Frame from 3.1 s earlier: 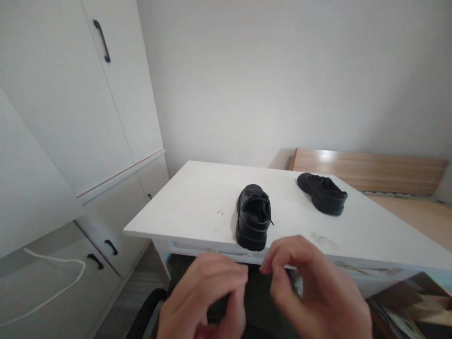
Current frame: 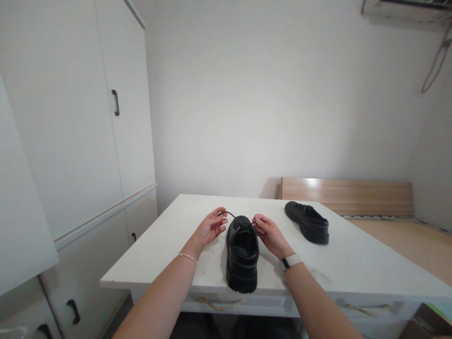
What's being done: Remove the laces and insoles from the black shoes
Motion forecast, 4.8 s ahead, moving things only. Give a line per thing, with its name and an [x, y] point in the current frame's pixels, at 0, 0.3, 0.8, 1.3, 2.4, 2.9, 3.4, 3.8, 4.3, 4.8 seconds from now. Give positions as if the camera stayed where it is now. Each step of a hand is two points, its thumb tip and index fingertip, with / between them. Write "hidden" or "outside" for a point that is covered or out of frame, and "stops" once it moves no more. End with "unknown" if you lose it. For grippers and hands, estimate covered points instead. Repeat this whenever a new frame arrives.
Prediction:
left hand: [224, 217]/[224, 210] [221, 214]/[223, 210] [217, 207]/[221, 213] [217, 207]/[221, 214] [217, 208]/[221, 215] [217, 209]/[221, 215] [217, 209]/[221, 215] [218, 209]/[220, 216] [225, 225]/[229, 226] [236, 228]/[236, 226]
right hand: [255, 218]/[257, 224] [258, 218]/[257, 220] [265, 218]/[262, 214] [261, 221]/[261, 215] [259, 223]/[259, 216] [259, 223]/[259, 217] [260, 223]/[260, 217] [260, 223]/[261, 219] [260, 220]/[261, 218] [255, 226]/[255, 223]

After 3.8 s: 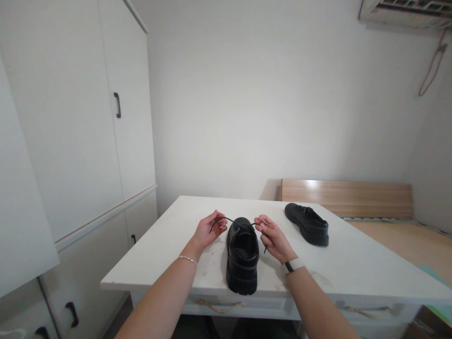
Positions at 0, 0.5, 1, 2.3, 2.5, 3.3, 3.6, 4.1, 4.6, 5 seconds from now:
left hand: [218, 211]/[221, 217] [225, 227]/[229, 228] [236, 229]/[236, 227] [236, 227]/[235, 231] [236, 226]/[234, 230] [235, 224]/[233, 226] [236, 227]/[233, 225] [236, 225]/[233, 227] [231, 223]/[229, 215] [229, 219]/[228, 213]
right hand: [260, 225]/[260, 221] [260, 222]/[261, 219] [255, 227]/[254, 225] [252, 224]/[252, 230] [252, 224]/[252, 230] [254, 224]/[254, 222] [254, 224]/[253, 220] [256, 222]/[253, 222] [257, 223]/[256, 218] [260, 220]/[259, 217]

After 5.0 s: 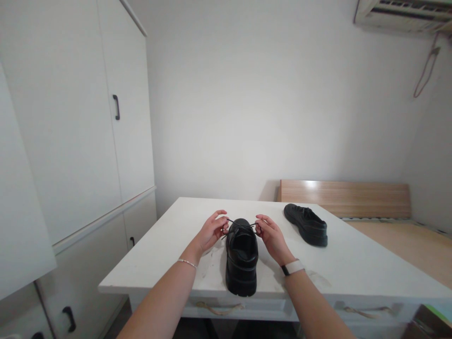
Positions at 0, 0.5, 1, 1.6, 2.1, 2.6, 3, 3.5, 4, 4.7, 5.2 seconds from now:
left hand: [228, 220]/[227, 214] [233, 225]/[232, 223] [232, 222]/[233, 227] [220, 213]/[223, 221] [235, 228]/[233, 228] [235, 227]/[234, 229] [235, 226]/[233, 227] [235, 227]/[232, 226] [234, 225]/[232, 226] [228, 220]/[225, 215] [236, 231]/[232, 223]
right hand: [259, 221]/[258, 218] [255, 224]/[254, 223] [253, 226]/[251, 226] [273, 217]/[268, 215] [253, 225]/[253, 226] [251, 226]/[251, 230] [252, 224]/[253, 229] [252, 226]/[253, 228] [253, 224]/[255, 223] [256, 222]/[257, 222] [256, 222]/[258, 222]

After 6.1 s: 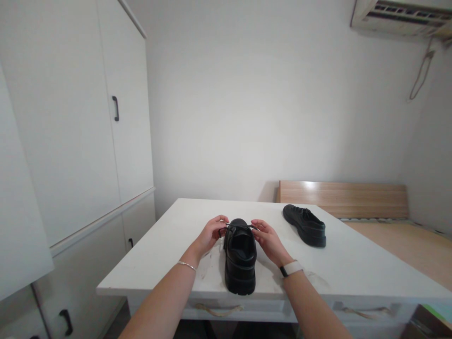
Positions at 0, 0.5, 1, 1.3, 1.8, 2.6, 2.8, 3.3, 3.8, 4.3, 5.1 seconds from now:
left hand: [227, 227]/[227, 224] [232, 228]/[230, 221] [229, 230]/[229, 219] [218, 223]/[218, 211] [208, 218]/[206, 208] [218, 214]/[222, 219] [231, 226]/[231, 227] [233, 228]/[232, 228] [234, 226]/[232, 228] [235, 228]/[235, 228] [228, 222]/[227, 225]
right hand: [252, 230]/[254, 223] [253, 227]/[255, 224] [261, 222]/[264, 221] [252, 227]/[252, 226] [262, 221]/[263, 221] [264, 220]/[260, 221] [254, 224]/[254, 227] [254, 224]/[253, 228] [250, 226]/[249, 230] [253, 224]/[253, 225] [250, 227]/[249, 226]

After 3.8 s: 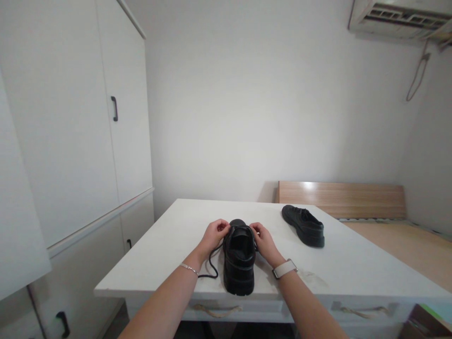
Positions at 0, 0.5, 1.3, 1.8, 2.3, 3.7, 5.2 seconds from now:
black shoelace: [237, 229] [237, 228] [235, 230] [237, 228] [235, 224] [247, 205] [150, 250]
left hand: [233, 227]/[230, 228] [234, 228]/[233, 229] [227, 223]/[225, 226] [230, 229]/[229, 224] [218, 218]/[218, 218] [190, 199]/[187, 199] [175, 262]/[177, 246]
right hand: [249, 226]/[248, 230] [252, 225]/[252, 225] [249, 227]/[247, 227] [248, 227]/[248, 230] [251, 225]/[255, 223] [296, 207]/[297, 209] unknown

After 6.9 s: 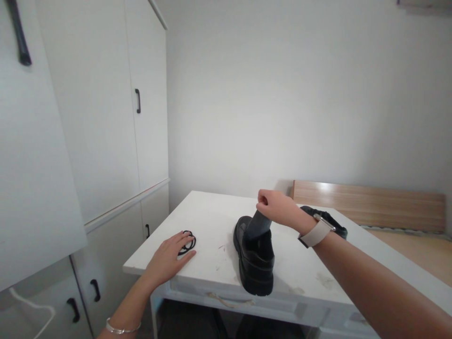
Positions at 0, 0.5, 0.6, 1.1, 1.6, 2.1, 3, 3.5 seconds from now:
black leather shoe: [254, 257] [254, 257] [254, 257] [250, 254] [202, 206] [192, 201] [197, 202] [197, 202]
black leather shoe: [328, 221] [328, 221] [328, 221] [328, 221] [328, 221] [328, 221] [326, 227] [274, 235]
gray insole: [258, 224] [203, 201] [190, 226] [190, 242] stops
left hand: [193, 252]/[195, 240] [171, 233]/[168, 215] [169, 233]/[169, 215] [183, 252]/[192, 246] [184, 252]/[196, 245] [184, 251]/[195, 245] [195, 249]/[197, 242] [208, 225]/[209, 218]
right hand: [262, 204]/[261, 207] [195, 228]/[193, 225] [176, 261]/[178, 250] [253, 275]/[251, 259] [195, 215]/[197, 214] [178, 208]/[183, 205] [323, 229]/[330, 234] [262, 243]/[267, 252]

